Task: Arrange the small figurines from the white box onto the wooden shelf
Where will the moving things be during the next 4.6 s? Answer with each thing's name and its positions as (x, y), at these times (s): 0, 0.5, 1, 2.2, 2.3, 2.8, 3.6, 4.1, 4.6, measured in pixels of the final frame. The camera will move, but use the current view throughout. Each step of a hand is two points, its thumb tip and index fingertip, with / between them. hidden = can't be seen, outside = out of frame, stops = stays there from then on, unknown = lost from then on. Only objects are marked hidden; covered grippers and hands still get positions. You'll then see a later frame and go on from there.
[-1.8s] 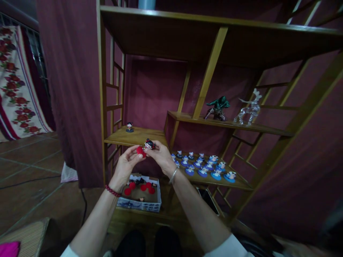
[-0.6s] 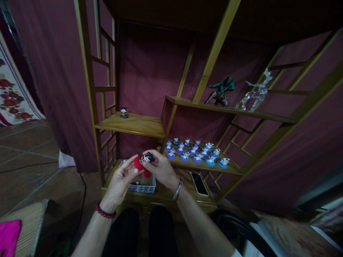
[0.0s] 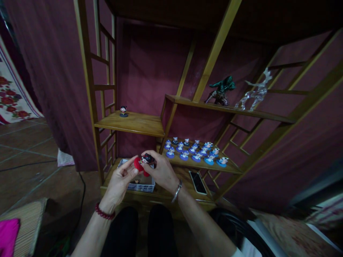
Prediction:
black-haired figurine with red base: (144, 161) (142, 163) (141, 164) (132, 147) (132, 144) (134, 130) (140, 115) (140, 114) (137, 113)
left hand: (138, 169)/(137, 156) (138, 170)/(138, 159) (139, 171)/(139, 160) (129, 154)/(130, 145) (129, 152)/(130, 143) (131, 137)/(132, 132) (133, 123)/(134, 120) stops
right hand: (144, 163)/(141, 156) (142, 165)/(138, 159) (142, 165)/(136, 159) (130, 157)/(130, 148) (131, 154)/(130, 146) (132, 139)/(132, 130) (136, 122)/(138, 115) (137, 121)/(139, 115) (135, 119)/(137, 113)

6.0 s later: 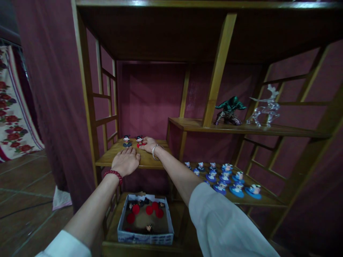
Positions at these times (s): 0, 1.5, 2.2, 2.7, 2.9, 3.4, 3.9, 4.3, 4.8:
left hand: (139, 154)/(136, 150) (141, 153)/(143, 151) (141, 153)/(143, 151) (141, 153)/(143, 150) (141, 153)/(143, 150) (141, 153)/(142, 151) (139, 153)/(137, 155) (138, 161)/(138, 158) (143, 181)/(142, 164)
right hand: (138, 148)/(140, 142) (140, 144)/(141, 141) (139, 145)/(140, 140) (139, 145)/(139, 138) (139, 145)/(140, 137) (142, 143)/(146, 138) (146, 149)/(147, 143) (146, 153)/(144, 151) (146, 167)/(139, 165)

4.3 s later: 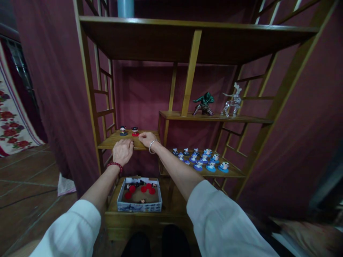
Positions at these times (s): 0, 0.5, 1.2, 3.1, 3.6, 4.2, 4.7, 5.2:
small black-haired figurine without base: (142, 201) (142, 201) (142, 201) hidden (143, 193) stops
left hand: (133, 142)/(133, 142) (137, 156)/(136, 145) (138, 176)/(140, 163) unknown
right hand: (140, 138)/(138, 137) (138, 147)/(134, 146) (141, 169)/(136, 169) (141, 197)/(144, 203) (144, 198)/(143, 201) (149, 194)/(145, 190) (145, 197)/(143, 193) (145, 194)/(142, 193)

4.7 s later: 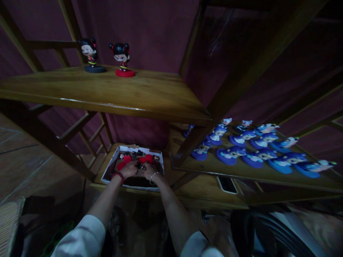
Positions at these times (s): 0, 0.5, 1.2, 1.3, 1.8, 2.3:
small dark-haired doll figurine: (156, 158) (156, 158) (155, 159) (156, 159) (152, 160) (149, 164)
right hand: (143, 174)/(141, 167) (142, 171)/(139, 168) (152, 166)/(150, 159) (152, 166)/(151, 159) (151, 164)/(151, 157) (149, 165)/(147, 161)

